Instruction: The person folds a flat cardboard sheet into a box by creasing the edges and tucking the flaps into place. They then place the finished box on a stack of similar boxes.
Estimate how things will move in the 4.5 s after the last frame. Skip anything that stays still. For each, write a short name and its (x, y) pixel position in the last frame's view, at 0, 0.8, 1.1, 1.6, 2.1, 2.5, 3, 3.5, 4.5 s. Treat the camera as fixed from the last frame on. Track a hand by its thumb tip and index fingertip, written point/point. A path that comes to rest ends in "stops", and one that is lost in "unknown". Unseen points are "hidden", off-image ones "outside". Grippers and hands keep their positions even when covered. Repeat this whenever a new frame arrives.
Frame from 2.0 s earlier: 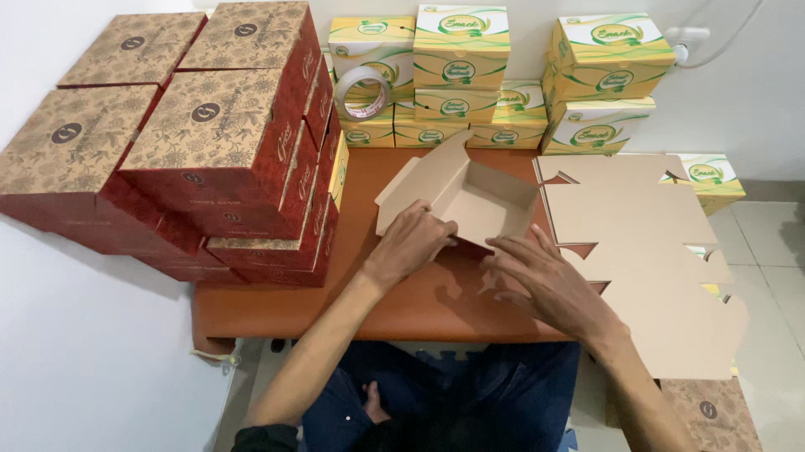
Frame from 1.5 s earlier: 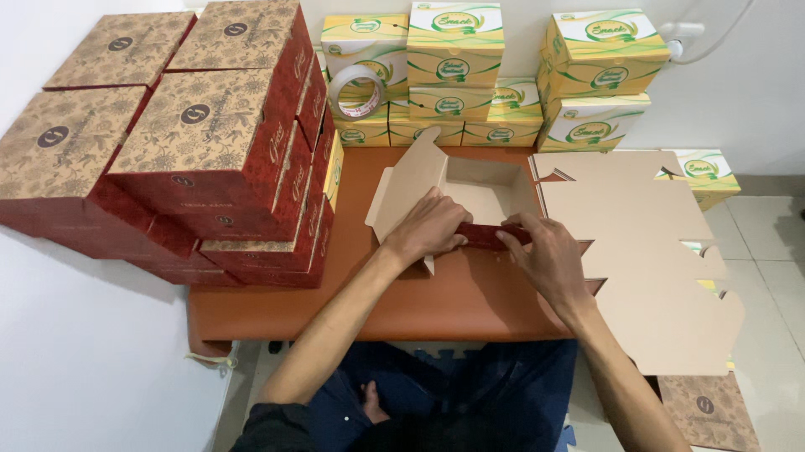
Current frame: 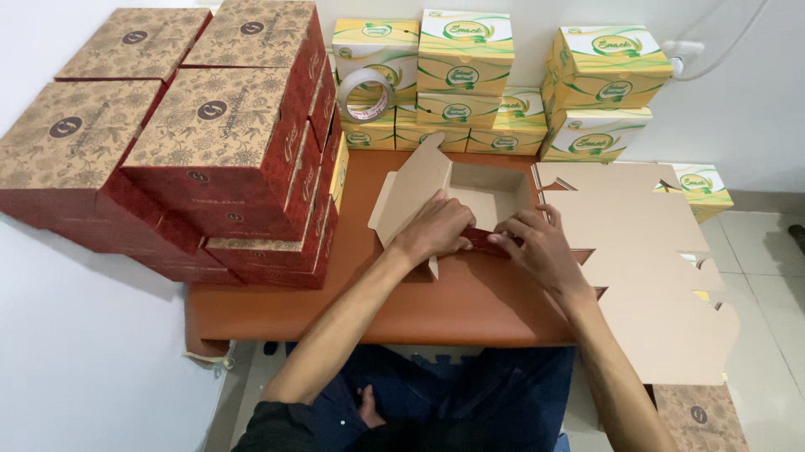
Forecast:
left hand: (471, 249)/(463, 235) (458, 244)/(462, 237) (462, 235)/(462, 218) (463, 233)/(462, 224) (467, 237)/(465, 228) (465, 237)/(466, 233) (467, 241)/(464, 235) (472, 247)/(469, 239) (476, 248)/(474, 242)

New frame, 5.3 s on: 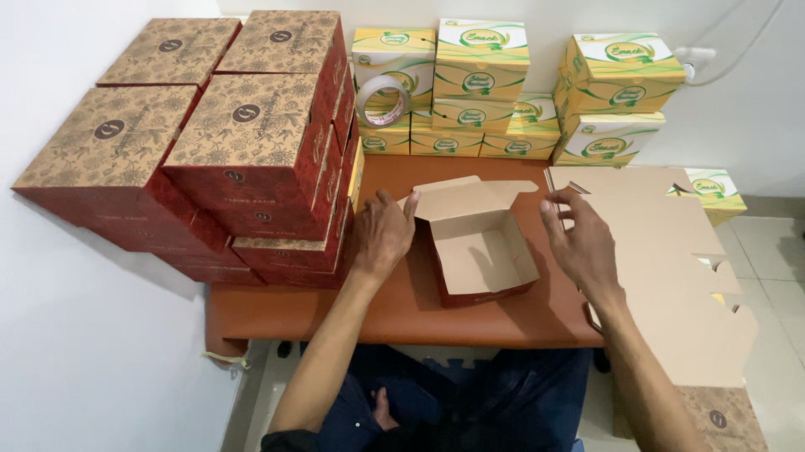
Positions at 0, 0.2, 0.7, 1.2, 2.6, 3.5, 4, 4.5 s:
red cardboard box with tan floral lid: (478, 246) (483, 247) (478, 230) stops
left hand: (417, 194)/(386, 202) (424, 204)/(401, 186) (432, 186)/(437, 181) (424, 217)/(435, 201) (433, 220)/(437, 188) (433, 221)/(438, 189) (431, 221)/(435, 189) (434, 232)/(437, 197)
right hand: (541, 205)/(549, 199) (529, 191)/(548, 176) (539, 203)/(548, 177) (539, 229)/(538, 186) (520, 233)/(516, 203) (529, 231)/(525, 192) (529, 232)/(527, 198) (523, 242)/(517, 192)

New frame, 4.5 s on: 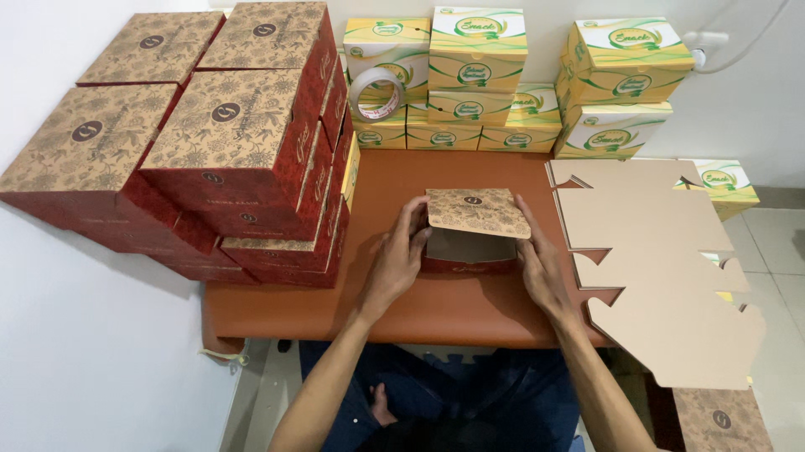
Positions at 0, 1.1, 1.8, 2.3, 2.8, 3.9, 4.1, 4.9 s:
left hand: (429, 230)/(432, 194) (421, 215)/(428, 182) (419, 223)/(428, 189) (420, 226)/(427, 189) (421, 224)/(426, 190) (418, 249)/(435, 205) (425, 245)/(433, 209) (443, 259)/(446, 221)
right hand: (522, 241)/(515, 189) (506, 234)/(515, 215) (513, 237)/(525, 207) (516, 238)/(532, 199) (521, 233)/(529, 206) (512, 266)/(508, 227) (505, 250)/(505, 221) (502, 260)/(501, 232)

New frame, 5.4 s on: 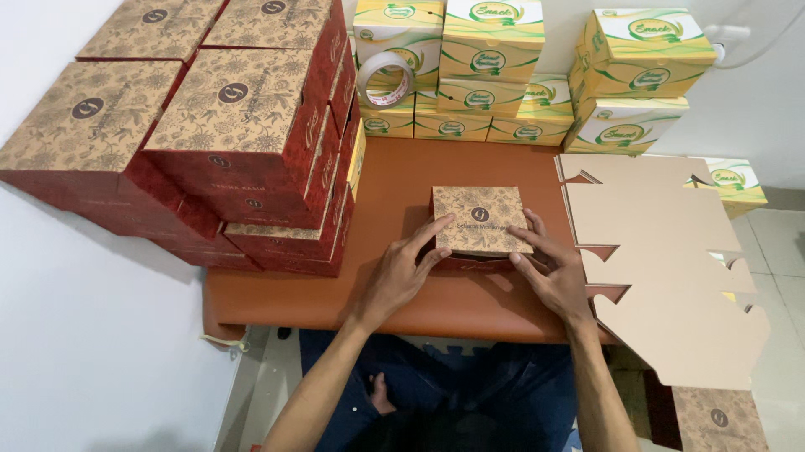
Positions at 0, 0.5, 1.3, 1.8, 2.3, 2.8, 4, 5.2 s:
red cardboard box with tan floral lid: (481, 226) (479, 227) (487, 218) (492, 216) (489, 212) (490, 202) (491, 198) (484, 200)
left hand: (448, 251)/(456, 216) (447, 257)/(454, 223) (425, 234)/(427, 192) (468, 225)/(472, 212) (468, 222)/(467, 215) (466, 224)/(473, 203) (461, 215)/(476, 206) (456, 236)/(471, 223)
right hand: (511, 257)/(510, 228) (509, 257)/(507, 235) (526, 234)/(521, 212) (467, 262)/(525, 200) (469, 258)/(519, 202) (485, 250)/(502, 241) (491, 245)/(505, 243) (519, 227)/(528, 202)

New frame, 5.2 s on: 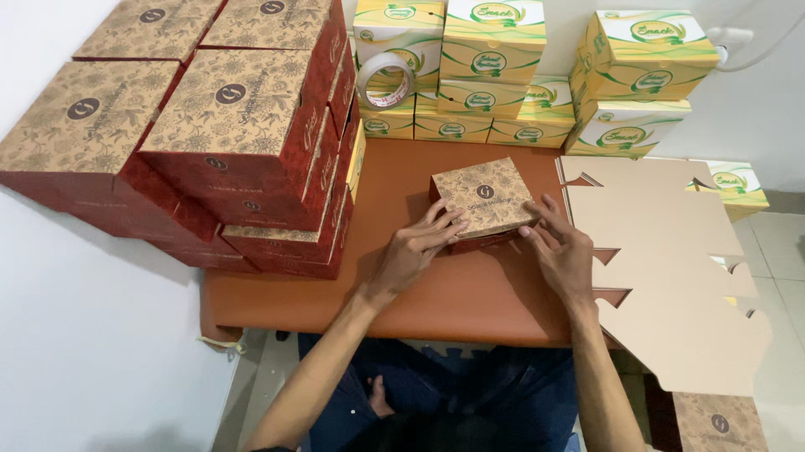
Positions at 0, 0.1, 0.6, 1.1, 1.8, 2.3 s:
left hand: (455, 239)/(470, 227) (452, 239)/(467, 225) (444, 236)/(460, 217) (443, 239)/(455, 219) (483, 197)/(475, 169) (476, 198)/(454, 157)
right hand: (518, 230)/(527, 205) (516, 231)/(525, 208) (510, 239)/(524, 212) (512, 237)/(518, 219) (517, 199)/(523, 168) (518, 200)/(537, 170)

